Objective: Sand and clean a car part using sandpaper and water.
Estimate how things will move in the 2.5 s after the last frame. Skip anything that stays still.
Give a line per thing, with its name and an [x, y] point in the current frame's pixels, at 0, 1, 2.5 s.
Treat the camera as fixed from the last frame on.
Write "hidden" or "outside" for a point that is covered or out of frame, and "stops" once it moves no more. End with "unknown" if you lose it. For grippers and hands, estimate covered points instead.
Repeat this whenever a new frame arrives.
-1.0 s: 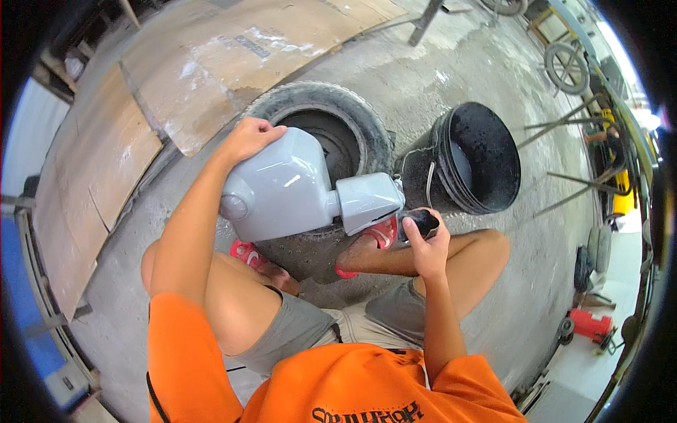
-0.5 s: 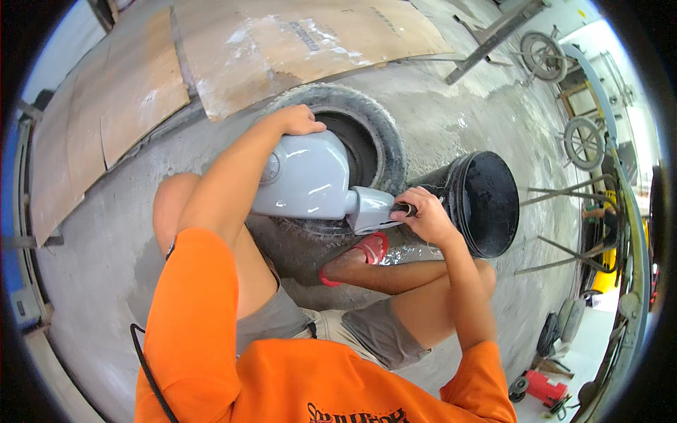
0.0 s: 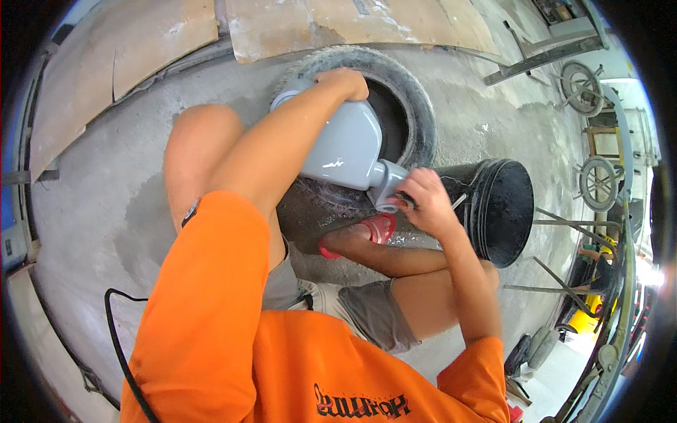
glossy gray car part: [344, 151] [354, 150] [365, 148]
folded black sandpaper: [403, 199] [413, 190] [404, 198]

